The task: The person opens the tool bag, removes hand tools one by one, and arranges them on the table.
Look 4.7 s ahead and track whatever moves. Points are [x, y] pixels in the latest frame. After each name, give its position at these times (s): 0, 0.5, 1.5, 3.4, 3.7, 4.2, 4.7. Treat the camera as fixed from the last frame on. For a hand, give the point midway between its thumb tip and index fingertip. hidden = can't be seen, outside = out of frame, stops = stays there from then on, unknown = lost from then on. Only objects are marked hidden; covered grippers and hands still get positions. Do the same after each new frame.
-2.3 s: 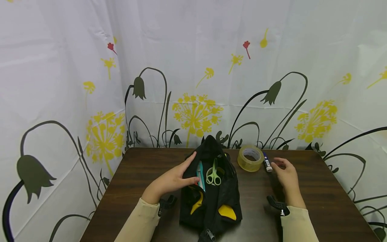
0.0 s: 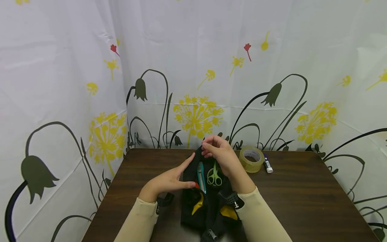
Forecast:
right hand: [195, 144] [190, 164] [188, 182] unknown

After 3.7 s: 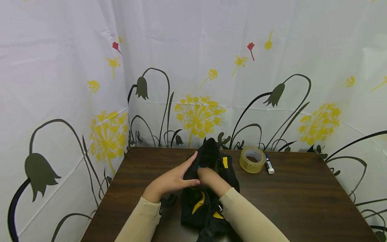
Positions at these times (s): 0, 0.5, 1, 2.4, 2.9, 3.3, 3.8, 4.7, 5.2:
small orange tape roll: hidden [199, 178] [204, 177] [237, 158] [277, 149] [285, 164] [283, 167] stops
right hand: [192, 180] [189, 178] [195, 169] [232, 154] [270, 148] [280, 162] [277, 166] [276, 167] [277, 163]

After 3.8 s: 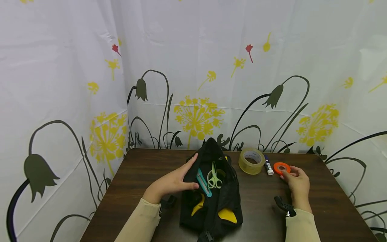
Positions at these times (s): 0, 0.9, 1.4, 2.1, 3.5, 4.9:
right hand: [276, 168] [275, 168] [276, 165] [259, 151] [200, 147] [198, 168]

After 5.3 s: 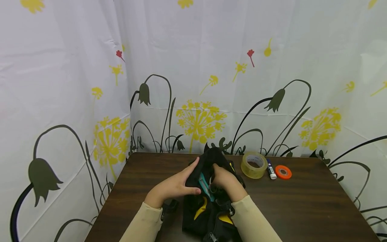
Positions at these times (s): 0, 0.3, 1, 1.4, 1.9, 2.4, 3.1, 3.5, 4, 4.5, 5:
light green scissors: [210, 186] [212, 183] [214, 178] [213, 175] [217, 171] [226, 166] [253, 176] [260, 192] [262, 197] stops
right hand: [203, 175] [203, 176] [204, 174] [202, 169] [208, 167] [218, 162] [243, 171] [251, 185] [252, 191] stops

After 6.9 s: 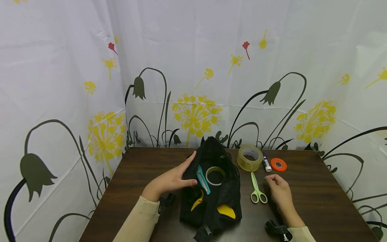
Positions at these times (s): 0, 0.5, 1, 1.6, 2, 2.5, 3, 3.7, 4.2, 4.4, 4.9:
right hand: [256, 177] [252, 167] [216, 162] [201, 152] [196, 155] [195, 162] [201, 168] [205, 170] [204, 168] [201, 167] [201, 166]

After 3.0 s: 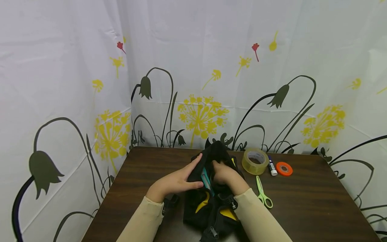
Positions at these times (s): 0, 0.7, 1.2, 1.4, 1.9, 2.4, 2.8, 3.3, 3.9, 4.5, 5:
thin white tape roll with yellow core: [219, 178] [217, 178] [217, 178] [215, 176] [214, 176] [212, 176] [211, 177] [213, 173] [218, 172] [239, 179] [267, 188]
right hand: [205, 170] [209, 171] [208, 170] [206, 168] [206, 168] [206, 165] [206, 165] [209, 164] [216, 162] [238, 168] [266, 178]

